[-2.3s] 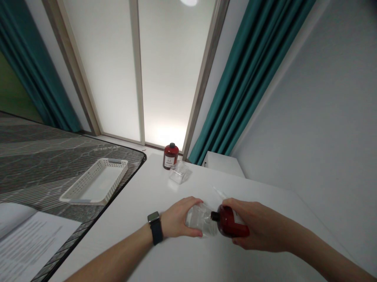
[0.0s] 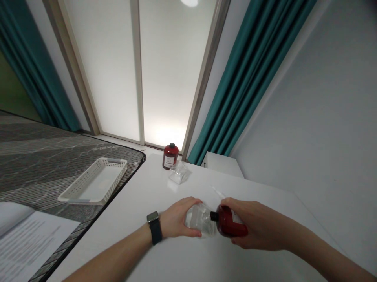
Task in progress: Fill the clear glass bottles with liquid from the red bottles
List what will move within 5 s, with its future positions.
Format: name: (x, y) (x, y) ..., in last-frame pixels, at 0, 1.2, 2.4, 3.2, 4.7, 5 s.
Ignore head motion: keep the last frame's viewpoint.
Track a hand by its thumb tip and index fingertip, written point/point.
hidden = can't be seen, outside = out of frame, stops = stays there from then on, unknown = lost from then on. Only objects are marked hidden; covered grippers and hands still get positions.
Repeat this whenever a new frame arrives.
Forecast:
clear square glass bottle: (201, 219) (201, 219) (199, 216) (197, 168) (197, 208) (197, 207)
left hand: (201, 239)/(204, 205) (202, 240)/(204, 205) (198, 233)/(201, 205) (198, 172)/(196, 155) (196, 220)/(193, 197) (192, 223)/(193, 194)
right hand: (240, 242)/(226, 218) (240, 242)/(225, 218) (234, 238)/(222, 211) (229, 224)/(236, 201) (227, 224)/(228, 199) (224, 227)/(219, 197)

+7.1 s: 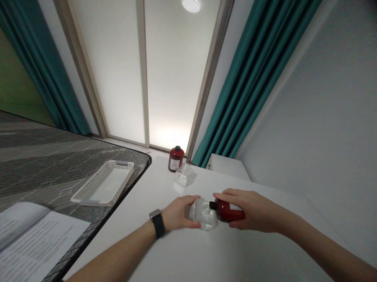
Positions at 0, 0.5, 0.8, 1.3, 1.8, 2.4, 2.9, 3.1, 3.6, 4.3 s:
right hand: (234, 225)/(213, 197) (234, 226)/(213, 197) (233, 225)/(212, 197) (233, 226)/(212, 197) (233, 227)/(212, 198) (234, 227)/(212, 197) (233, 226)/(213, 198) (233, 227)/(213, 198) (232, 226)/(214, 196) (231, 221)/(220, 188)

